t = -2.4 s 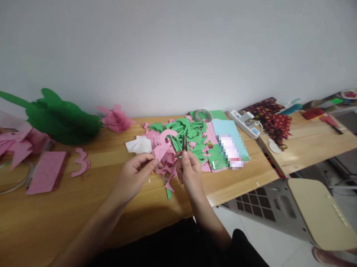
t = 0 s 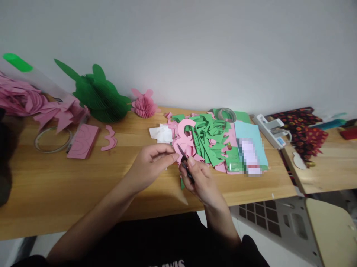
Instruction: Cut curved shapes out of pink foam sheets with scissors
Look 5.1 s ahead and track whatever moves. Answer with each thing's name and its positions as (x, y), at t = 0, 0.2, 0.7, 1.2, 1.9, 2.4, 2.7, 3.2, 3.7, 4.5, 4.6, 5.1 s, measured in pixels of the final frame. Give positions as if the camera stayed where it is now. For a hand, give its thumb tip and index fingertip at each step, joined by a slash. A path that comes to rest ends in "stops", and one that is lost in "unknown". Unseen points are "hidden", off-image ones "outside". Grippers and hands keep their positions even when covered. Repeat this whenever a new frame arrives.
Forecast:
small black-bladed snips with blue handles: (186, 163) (186, 165) (186, 164) (185, 163) (184, 162) (182, 164) (183, 163) (182, 162) (198, 149) (215, 147) (215, 147) (188, 160)
pink foam piece with a curved hook shape: (182, 140) (181, 141) (179, 141) (177, 140) (175, 140) (172, 144) (173, 145) (173, 143) (176, 159) (189, 148) (189, 148) (185, 135)
left hand: (179, 155)/(177, 163) (177, 152)/(173, 164) (178, 154)/(175, 165) (177, 154)/(176, 164) (176, 154)/(175, 164) (172, 150)/(170, 164) (175, 151)/(173, 165) (173, 151)/(172, 163) (172, 157)/(161, 173) (176, 154)/(183, 169) (179, 156)/(183, 167) (175, 144)/(179, 148)
right hand: (188, 157)/(182, 178) (187, 159)/(185, 180) (189, 155)/(182, 178) (188, 155)/(181, 177) (186, 155)/(179, 180) (183, 158)/(183, 184) (184, 157)/(182, 182) (182, 156)/(180, 181) (185, 158)/(185, 164) (193, 151)/(194, 157) (192, 150)/(194, 157) (194, 156)/(181, 178)

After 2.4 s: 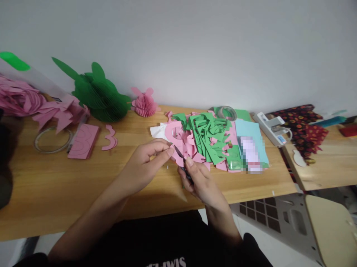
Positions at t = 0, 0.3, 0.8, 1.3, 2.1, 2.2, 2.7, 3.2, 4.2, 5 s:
small black-bladed snips with blue handles: (184, 163) (185, 162) (184, 161) (200, 148) (218, 146) (218, 146) (190, 159) stops
pink foam piece with a curved hook shape: (174, 143) (175, 144) (174, 143) (178, 158) (191, 147) (191, 147) (187, 134) (190, 139) stops
left hand: (174, 149)/(172, 163) (176, 150)/(175, 164) (175, 150)/(174, 162) (174, 156)/(164, 172) (178, 154)/(185, 169) (181, 155)/(185, 166) (177, 143)/(181, 147) (182, 149)/(179, 161) stops
right hand: (186, 157)/(185, 183) (186, 156)/(184, 181) (184, 155)/(182, 180) (187, 158)/(187, 163) (195, 150)/(196, 156) (194, 149)/(196, 156) (196, 155)/(183, 177) (196, 149)/(187, 175) (194, 150)/(187, 176) (193, 150)/(187, 176)

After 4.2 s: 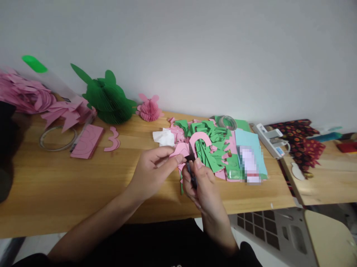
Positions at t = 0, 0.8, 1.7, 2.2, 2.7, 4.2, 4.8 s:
pink foam piece with a curved hook shape: (190, 145) (190, 145) (189, 148) (188, 150) (187, 150) (175, 150) (175, 148)
left hand: (182, 156)/(181, 167) (183, 157)/(182, 166) (180, 157)/(180, 166) (179, 157)/(181, 162) (178, 157)/(182, 160) (175, 152)/(177, 158) (174, 149)/(174, 158)
right hand: (195, 156)/(187, 182) (194, 157)/(187, 182) (195, 159)/(188, 185) (192, 161)/(189, 188) (191, 161)/(189, 189) (188, 164)/(188, 191) (187, 164)/(188, 192)

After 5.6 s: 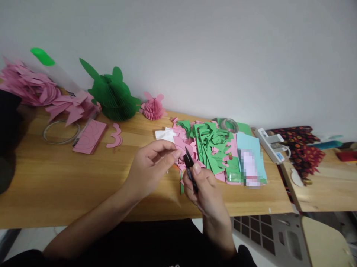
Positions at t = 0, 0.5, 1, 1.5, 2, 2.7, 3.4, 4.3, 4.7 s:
small black-bladed snips with blue handles: (190, 167) (189, 167) (188, 167) (191, 167) (191, 167) (187, 157) (175, 145) (130, 133) (134, 134)
pink foam piece with a curved hook shape: (181, 148) (181, 149) (182, 147) (183, 153) (182, 156) (176, 159) (161, 149) (119, 136) (122, 137)
left hand: (181, 152)/(179, 154) (180, 150)/(179, 153) (179, 151)/(179, 154) (184, 154)/(181, 153) (183, 155)/(181, 155) (177, 153)/(174, 155) (163, 152)/(164, 157) (110, 148)/(113, 147) (113, 148)/(116, 146)
right hand: (195, 163)/(191, 192) (193, 165)/(190, 193) (191, 163)/(190, 191) (193, 163)/(192, 191) (193, 164)/(195, 193) (177, 160)/(181, 167) (161, 153)/(163, 159) (124, 140)/(120, 145) (128, 140)/(122, 142)

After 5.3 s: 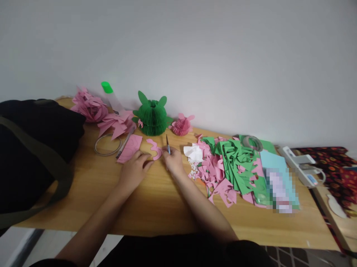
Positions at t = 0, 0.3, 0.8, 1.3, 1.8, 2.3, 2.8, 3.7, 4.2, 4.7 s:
small black-bladed snips with blue handles: (168, 146) (167, 148) (162, 152) (155, 148) (162, 149) (165, 155) (165, 155) (158, 152) (160, 147) (163, 147)
pink foam piece with a curved hook shape: (155, 150) (154, 150) (151, 154) (150, 155) (152, 158) (154, 159) (154, 157) (151, 155) stops
left hand: (151, 160)/(151, 157) (151, 160)/(152, 158) (150, 163)/(151, 161) (143, 151)/(147, 147) (151, 165)/(149, 161) (155, 173)/(151, 162) (149, 165)/(149, 162) (154, 167)/(151, 160) (149, 167)/(148, 161) (148, 163)/(150, 161)
right hand: (162, 151)/(158, 149) (161, 153)/(157, 152) (160, 160)/(155, 158) (151, 154)/(149, 146) (161, 158)/(155, 153) (161, 163)/(159, 165) (160, 162)/(156, 161) (156, 162)/(158, 161) (153, 157)/(153, 159) (157, 155)/(155, 156)

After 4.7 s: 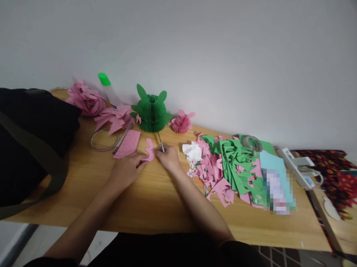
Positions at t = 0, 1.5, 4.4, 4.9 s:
small black-bladed snips with blue handles: (161, 145) (154, 145) (156, 149) (179, 154)
rectangular pink foam sheet with drawn curves: (128, 144) (128, 144) (132, 149) (175, 155)
left hand: (146, 160)/(148, 158) (142, 149)/(140, 147) (128, 149)/(116, 152) (156, 154)/(151, 158)
right hand: (155, 152)/(153, 153) (152, 151)/(149, 149) (149, 156)/(149, 153) (168, 158)/(171, 168)

